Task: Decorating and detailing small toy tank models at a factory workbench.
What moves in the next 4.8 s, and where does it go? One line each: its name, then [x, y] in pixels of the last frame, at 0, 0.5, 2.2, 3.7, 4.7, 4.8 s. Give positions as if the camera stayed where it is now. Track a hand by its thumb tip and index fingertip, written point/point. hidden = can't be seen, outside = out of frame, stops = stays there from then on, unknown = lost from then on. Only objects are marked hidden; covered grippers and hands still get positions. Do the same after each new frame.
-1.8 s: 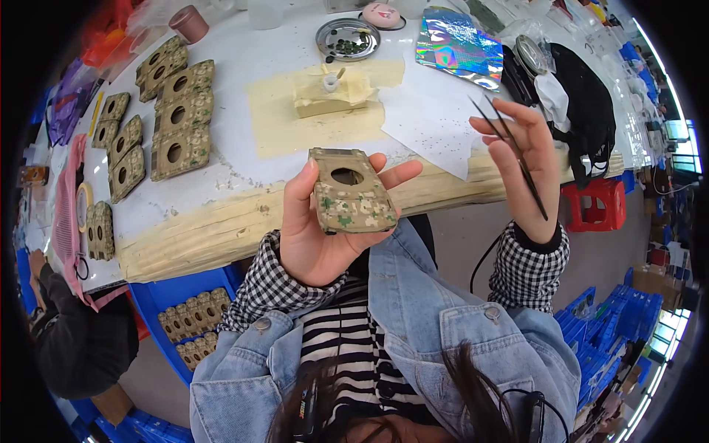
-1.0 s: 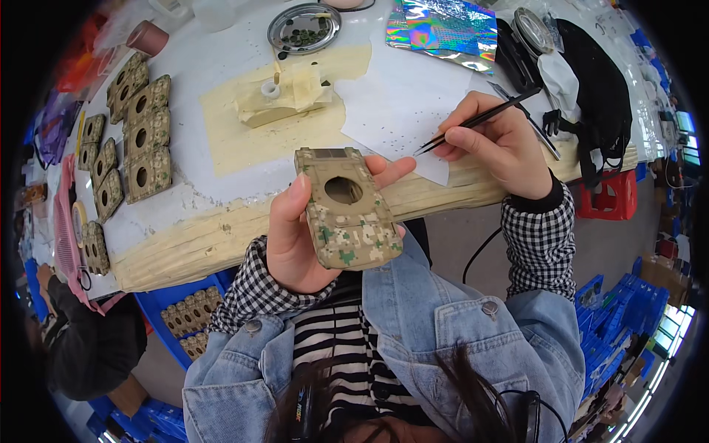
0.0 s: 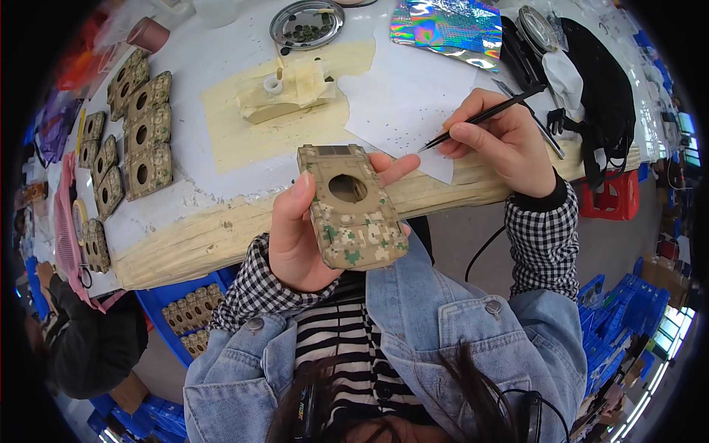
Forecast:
camouflage toy tank hull: [351, 207] [353, 206] [335, 226] [332, 253] [325, 213] [327, 205]
black tweezers: [485, 115] [487, 113] hidden [496, 125] [514, 142] [512, 171]
left hand: [280, 160]/[377, 145] [284, 162]/[377, 145] [266, 200]/[376, 136] [273, 257]/[377, 147] [264, 168]/[374, 147] [268, 161]/[373, 151]

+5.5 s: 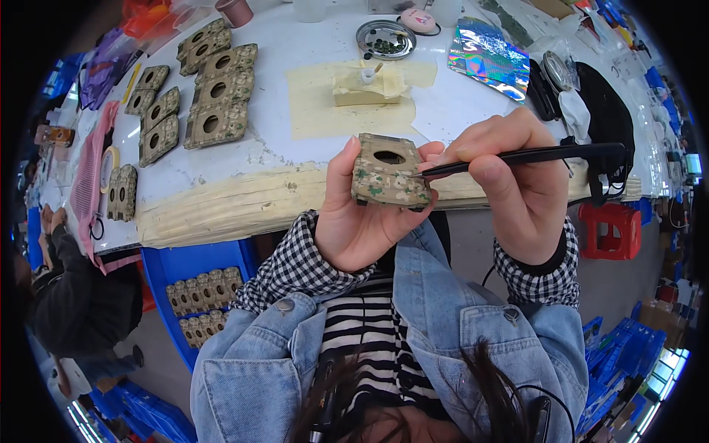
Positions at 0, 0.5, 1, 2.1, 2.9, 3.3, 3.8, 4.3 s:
camouflage toy tank hull: [390, 171] [385, 171] [382, 172] [375, 171] [339, 163] [338, 163] [336, 171] [337, 173]
black tweezers: [521, 156] [516, 171] [512, 173] [512, 131] [426, 90] [432, 85] [440, 131] [435, 136]
thin glue applicator needle with yellowish handle: [377, 70] [377, 70] [377, 70] [377, 70] [377, 70] [378, 66] [370, 139] [370, 144]
left hand: [343, 136]/[423, 139] [337, 136]/[417, 138] [333, 136]/[415, 140] [328, 137]/[423, 147] [294, 141]/[386, 136] [292, 141]/[388, 137] [305, 142]/[374, 141] [307, 143]/[369, 146]
right hand: [474, 168]/[467, 155] [452, 181]/[454, 164] [447, 182]/[448, 165] [486, 116]/[480, 104] [388, 71]/[395, 60] [395, 63]/[402, 58] [389, 120]/[386, 114] [387, 128]/[383, 124]

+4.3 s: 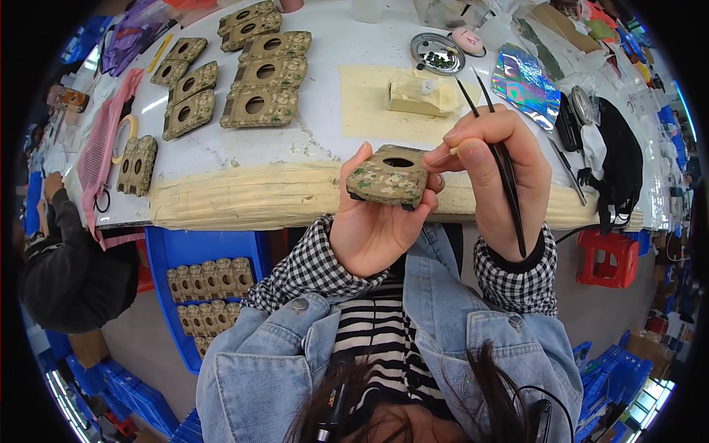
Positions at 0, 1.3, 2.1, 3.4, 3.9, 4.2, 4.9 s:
camouflage toy tank hull: [390, 176] [398, 184] [463, 194] [467, 197] [467, 197] [467, 198] hidden
black tweezers: [502, 158] [564, 149] [553, 167] stops
thin glue applicator needle with yellowish handle: [446, 155] [438, 81] stops
left hand: [360, 142]/[428, 155] [373, 140]/[452, 163] [442, 146]/[487, 162] [448, 151]/[487, 167] stops
right hand: [461, 143]/[455, 138] [551, 124]/[552, 96] [540, 158]/[526, 154] [536, 154]/[522, 151] stops

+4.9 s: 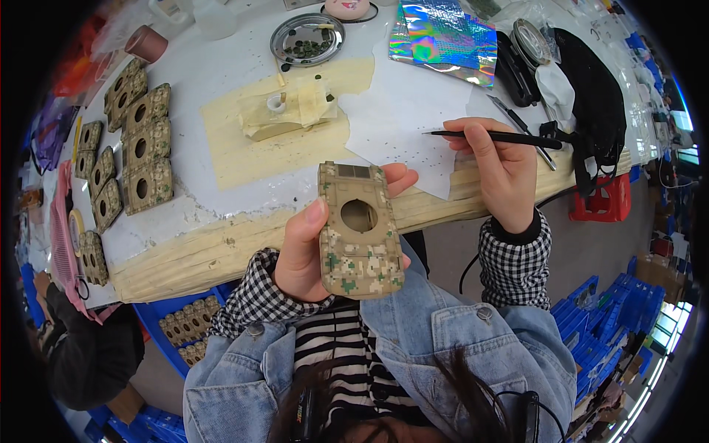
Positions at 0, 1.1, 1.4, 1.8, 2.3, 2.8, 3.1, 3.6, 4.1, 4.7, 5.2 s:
camouflage toy tank hull: hidden [320, 268] [316, 269] [316, 268] [317, 279] [315, 283] [314, 283] [312, 280] [306, 216] [304, 224] [302, 224]
black tweezers: [495, 136] [485, 133] [482, 137] [478, 136] [478, 150] [474, 146] [471, 143] [473, 142] [452, 241] [424, 222] [421, 228]
right hand: [470, 127]/[452, 126] [452, 134]/[421, 143] [447, 142]/[416, 147] [455, 134]/[417, 141] [479, 132]/[422, 140] [473, 127]/[416, 140] [472, 124]/[414, 138] [478, 125]/[416, 135] [455, 255]/[374, 226] [386, 226]/[340, 229] [375, 235]/[337, 234]

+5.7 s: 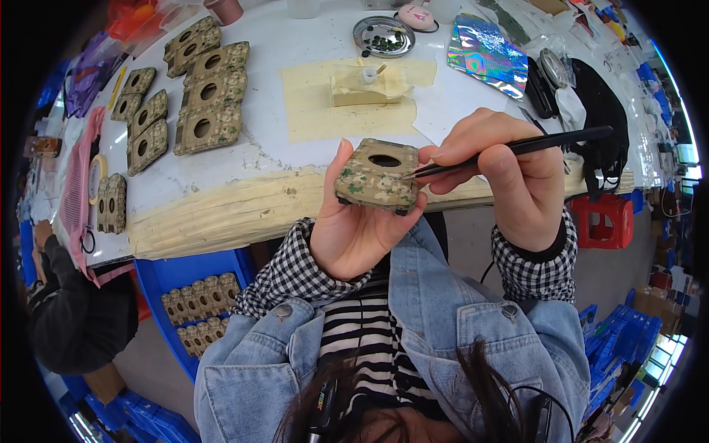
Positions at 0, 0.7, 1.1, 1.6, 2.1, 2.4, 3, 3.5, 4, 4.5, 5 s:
black tweezers: [512, 150] [515, 154] [517, 157] [516, 189] [514, 189] [512, 191] [510, 206] [512, 205] [514, 203] [512, 204] [541, 161]
left hand: [334, 143]/[412, 142] [333, 142]/[412, 143] [335, 142]/[413, 144] [332, 143]/[410, 139] [334, 140]/[411, 139] [333, 141]/[409, 137] [333, 140]/[413, 138] [334, 139]/[414, 139] [334, 140]/[418, 139] [334, 141]/[415, 139] [334, 139]/[428, 149]

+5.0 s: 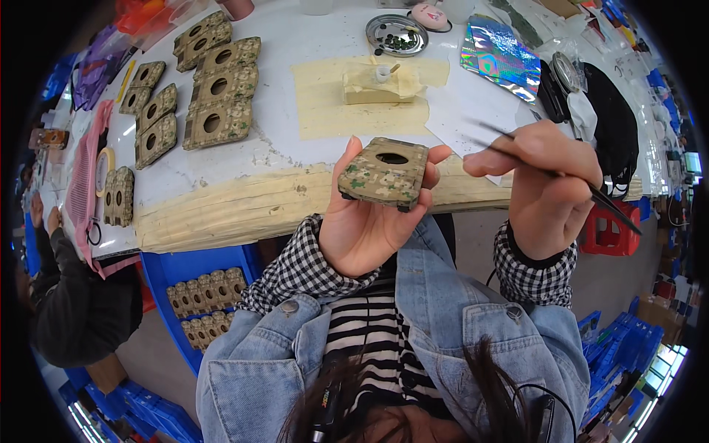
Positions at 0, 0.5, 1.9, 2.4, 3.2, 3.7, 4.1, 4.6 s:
camouflage toy tank hull: [384, 173] [319, 154] [347, 156] [348, 156] [348, 158] [333, 157] [329, 157] [335, 156]
black tweezers: [554, 169] [458, 97] [460, 124] [460, 126] [459, 125] [462, 79] [434, 79] [490, 110]
thin glue applicator needle with yellowish handle: [393, 70] [393, 70] [395, 124] [394, 126] [393, 126] [402, 56] [392, 64] [384, 66]
left hand: [346, 137]/[440, 151] [250, 144]/[329, 101] [281, 140]/[355, 113] [279, 140]/[355, 114] [283, 141]/[357, 115] [286, 133]/[392, 125] [285, 136]/[393, 124] [270, 158]/[346, 110]
right hand: [562, 197]/[505, 146] [422, 78]/[427, 64] [407, 109]/[404, 107] [406, 111]/[403, 108] [407, 109]/[402, 106] [423, 46]/[432, 44] [404, 61]/[407, 52] [435, 77]/[440, 43]

